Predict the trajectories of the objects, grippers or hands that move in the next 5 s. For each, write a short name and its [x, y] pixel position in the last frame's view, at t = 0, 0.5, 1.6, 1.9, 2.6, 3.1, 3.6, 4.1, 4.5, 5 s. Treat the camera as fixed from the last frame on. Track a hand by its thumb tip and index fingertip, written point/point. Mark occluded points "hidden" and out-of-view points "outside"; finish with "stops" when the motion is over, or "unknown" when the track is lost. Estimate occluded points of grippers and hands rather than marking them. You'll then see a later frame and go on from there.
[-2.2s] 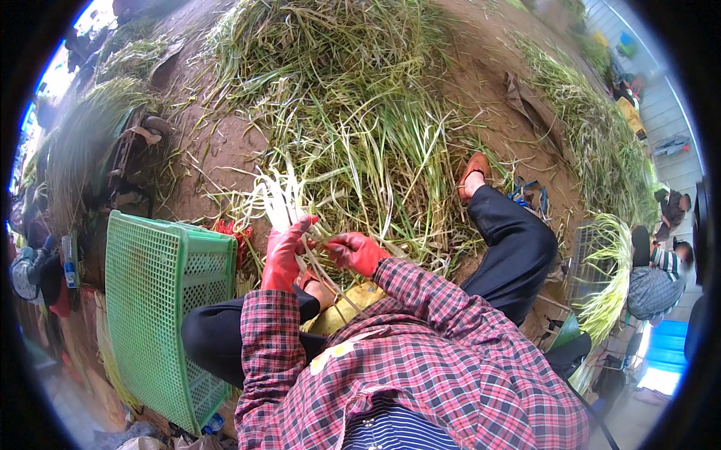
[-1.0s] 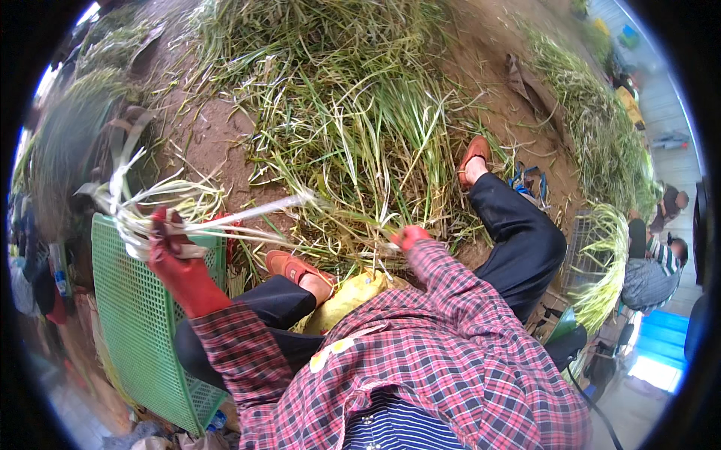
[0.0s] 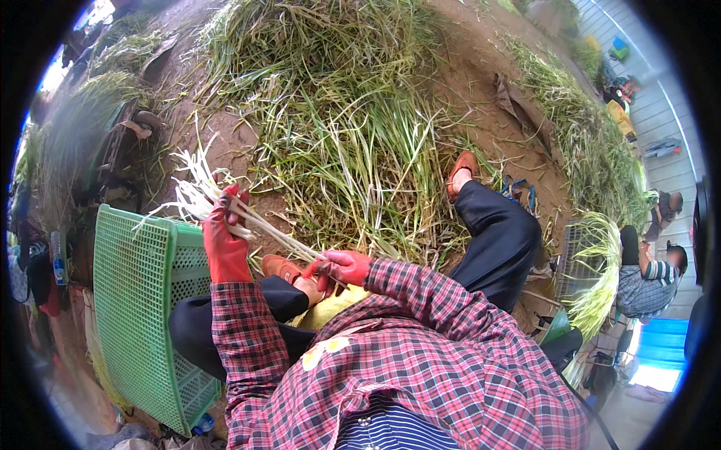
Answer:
bunch of peeled white stalks: [212, 204] [292, 236] [266, 241] [285, 255] [263, 219] [247, 227] [269, 228] [278, 228] [234, 233] [244, 228]
leafy green stalks: hidden hidden hidden hidden [354, 174] [356, 177] [338, 214] [312, 238] [304, 238] hidden
left hand: [219, 189]/[218, 177] [315, 236]/[311, 220] [285, 242]/[283, 229] [291, 245]/[302, 236] [278, 214]/[289, 199] [266, 219]/[278, 199] [303, 228]/[306, 217] [311, 235]/[300, 217] [259, 224]/[245, 210] [268, 224]/[259, 206]
right hand: [313, 263]/[307, 274] [332, 259]/[325, 264] [333, 268]/[327, 282] [328, 282]/[324, 286] [339, 202]/[343, 210] [356, 215]/[362, 211] [334, 247]/[324, 244] [314, 232]/[313, 228] [344, 240]/[341, 238] [303, 253]/[293, 236]

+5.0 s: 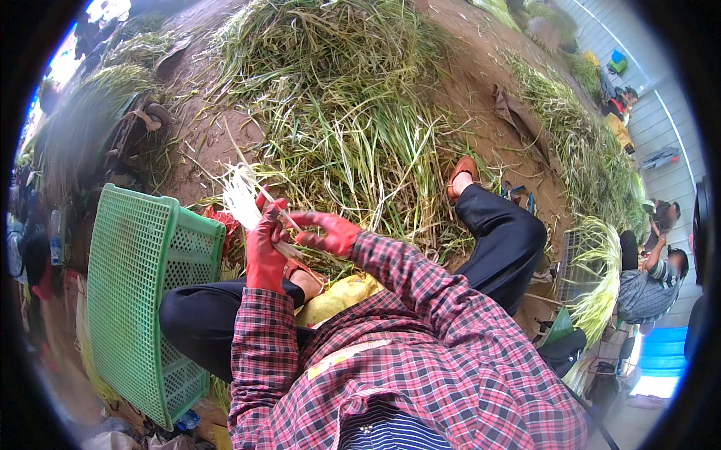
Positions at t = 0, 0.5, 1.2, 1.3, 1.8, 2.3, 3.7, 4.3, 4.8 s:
bunch of peeled white stalks: [247, 209] [221, 212] [267, 197] [275, 202] [276, 208] [267, 210] [208, 213] [243, 207] [236, 190]
leafy green stalks: hidden hidden [344, 180] [338, 183] [302, 211] [302, 214] [314, 229] hidden hidden
left hand: [271, 205]/[263, 190] [237, 204]/[228, 188] [288, 199]/[291, 191] [296, 204]/[302, 198] [306, 215]/[304, 209] [298, 214]/[294, 201] [234, 200]/[227, 187] [263, 204]/[261, 189] [262, 196]/[260, 181]
right hand: [303, 237]/[294, 223] [393, 247]/[395, 252] [343, 197]/[344, 197] [339, 202]/[339, 202] [316, 227]/[318, 223] [322, 220]/[310, 223] [373, 246]/[369, 241] [308, 211]/[278, 226] [326, 249]/[313, 254]

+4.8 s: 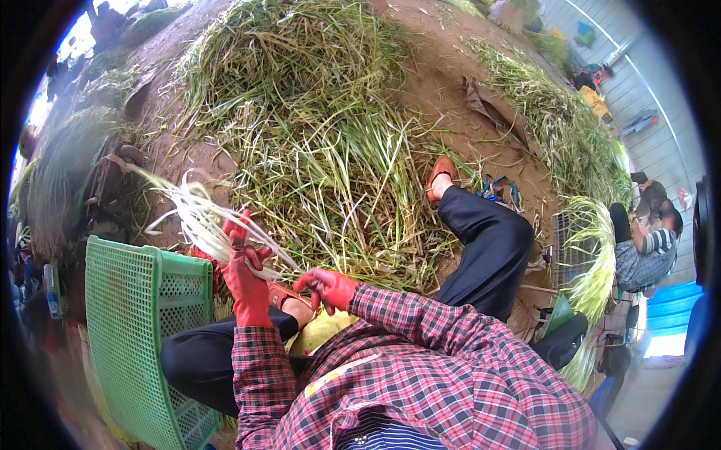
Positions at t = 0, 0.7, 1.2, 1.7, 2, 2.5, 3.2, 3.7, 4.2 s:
bunch of peeled white stalks: [212, 234] [249, 254] [228, 238] [253, 227] [253, 235] [244, 251] [242, 235] [190, 255] [216, 248]
leafy green stalk: hidden hidden hidden [339, 168] [336, 169] [275, 240] [288, 256] [300, 255] [275, 248]
left hand: [238, 238]/[234, 220] [271, 248]/[268, 239] [234, 240]/[254, 218] [282, 238]/[280, 226] [273, 238]/[282, 222] [272, 241]/[270, 230] [273, 240]/[267, 228] [218, 236]/[205, 224] [241, 239]/[241, 227]
right hand: [310, 278]/[299, 285] [329, 246]/[315, 249] [295, 239]/[281, 223] [343, 183]/[350, 186] [347, 184]/[347, 186] [306, 247]/[306, 246] [313, 235]/[311, 237] [409, 249]/[412, 248] [313, 281]/[312, 290]

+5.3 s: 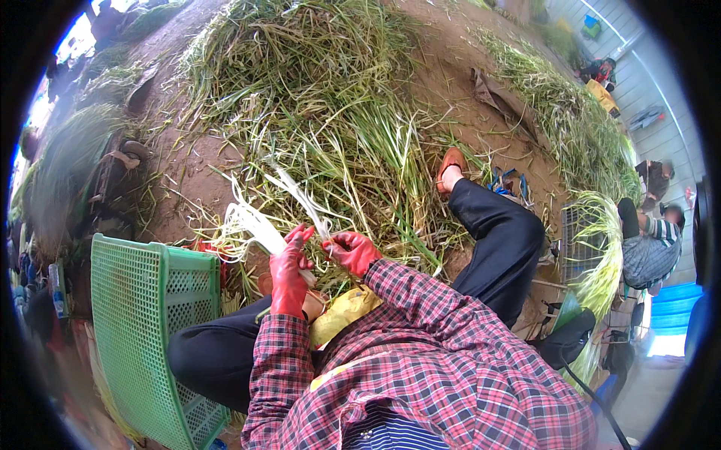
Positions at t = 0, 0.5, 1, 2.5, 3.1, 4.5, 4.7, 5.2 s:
bunch of peeled white stalks: [266, 234] [246, 229] [229, 236] [200, 252] [216, 250] [218, 241] [220, 238] [231, 241]
leafy green stalk: [312, 214] [300, 241] [310, 238] [252, 230] [249, 229] [273, 241] [271, 216] hidden
left hand: [298, 233]/[301, 227] [280, 229]/[271, 216] [257, 227]/[246, 213] [210, 233]/[208, 224] [238, 231]/[234, 220] [245, 228]/[240, 216] [247, 234]/[246, 223] [245, 230]/[251, 216]
right hand: [326, 245]/[322, 245] [325, 254]/[331, 248] [372, 245]/[369, 247] [396, 251]/[402, 243] [295, 230]/[296, 222] [329, 257]/[326, 239] [315, 258]/[309, 264] [349, 176]/[354, 186]

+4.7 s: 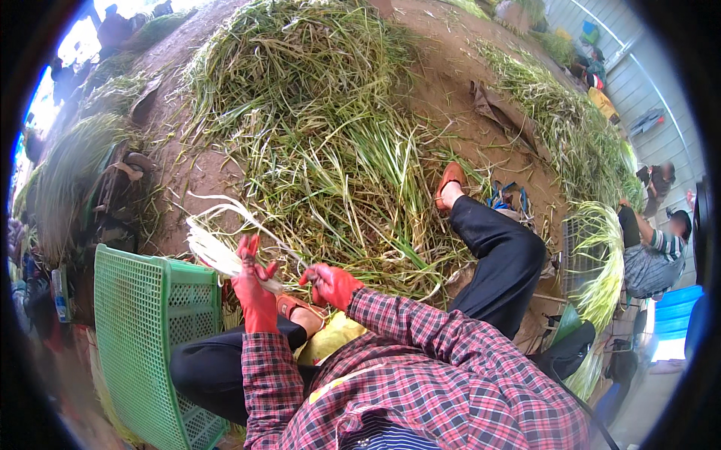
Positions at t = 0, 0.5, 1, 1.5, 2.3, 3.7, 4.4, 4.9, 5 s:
bunch of peeled white stalks: [221, 255] [232, 257] [250, 239] [248, 254] [249, 254] [212, 268] [237, 257] [250, 245] [251, 249]
leafy green stalk: hidden [343, 178] [326, 196] [280, 243] [291, 249] [262, 271] hidden hidden hidden
leafy green stalks: hidden hidden hidden hidden hidden hidden [325, 175] [328, 203] [320, 215]
left hand: [247, 251]/[246, 240] [245, 247]/[251, 233] [266, 240]/[277, 223] [286, 255]/[286, 246] [287, 252]/[284, 243] [230, 251]/[218, 239] [259, 251]/[252, 237] [270, 247]/[276, 227] [273, 244]/[278, 231]
right hand: [313, 276]/[307, 281] [348, 193]/[354, 203] [332, 226]/[336, 226] [313, 272]/[314, 263] [285, 238]/[283, 245] [308, 333]/[301, 332] [328, 195]/[333, 196] [333, 222]/[335, 224] [325, 237]/[327, 238]

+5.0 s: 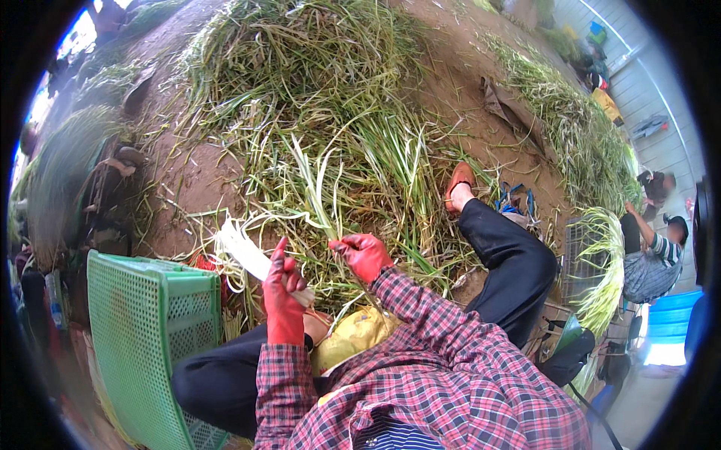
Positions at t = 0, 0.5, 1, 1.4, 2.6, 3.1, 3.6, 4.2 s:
bunch of peeled white stalks: [255, 259] [261, 268] [248, 262] [270, 262] [231, 274] [201, 277] [239, 255] [248, 270]
leafy green stalks: [328, 219] [303, 249] [307, 262] [310, 292] [289, 294] hidden hidden hidden
leafy green stalks: hidden hidden hidden hidden hidden hidden [324, 205] [305, 270]
left hand: [278, 255]/[282, 238] [300, 265]/[292, 256] [285, 269]/[283, 257] [297, 270]/[296, 254] [247, 275]/[250, 253] [207, 268]/[204, 249] [262, 255]/[259, 242] [284, 272]/[275, 258]
right hand: [334, 244]/[335, 244] [326, 271]/[321, 269] [322, 282]/[321, 274] [305, 280]/[306, 299] [293, 238]/[274, 253] [378, 234]/[381, 229] [338, 222]/[340, 220] [328, 260]/[327, 260]

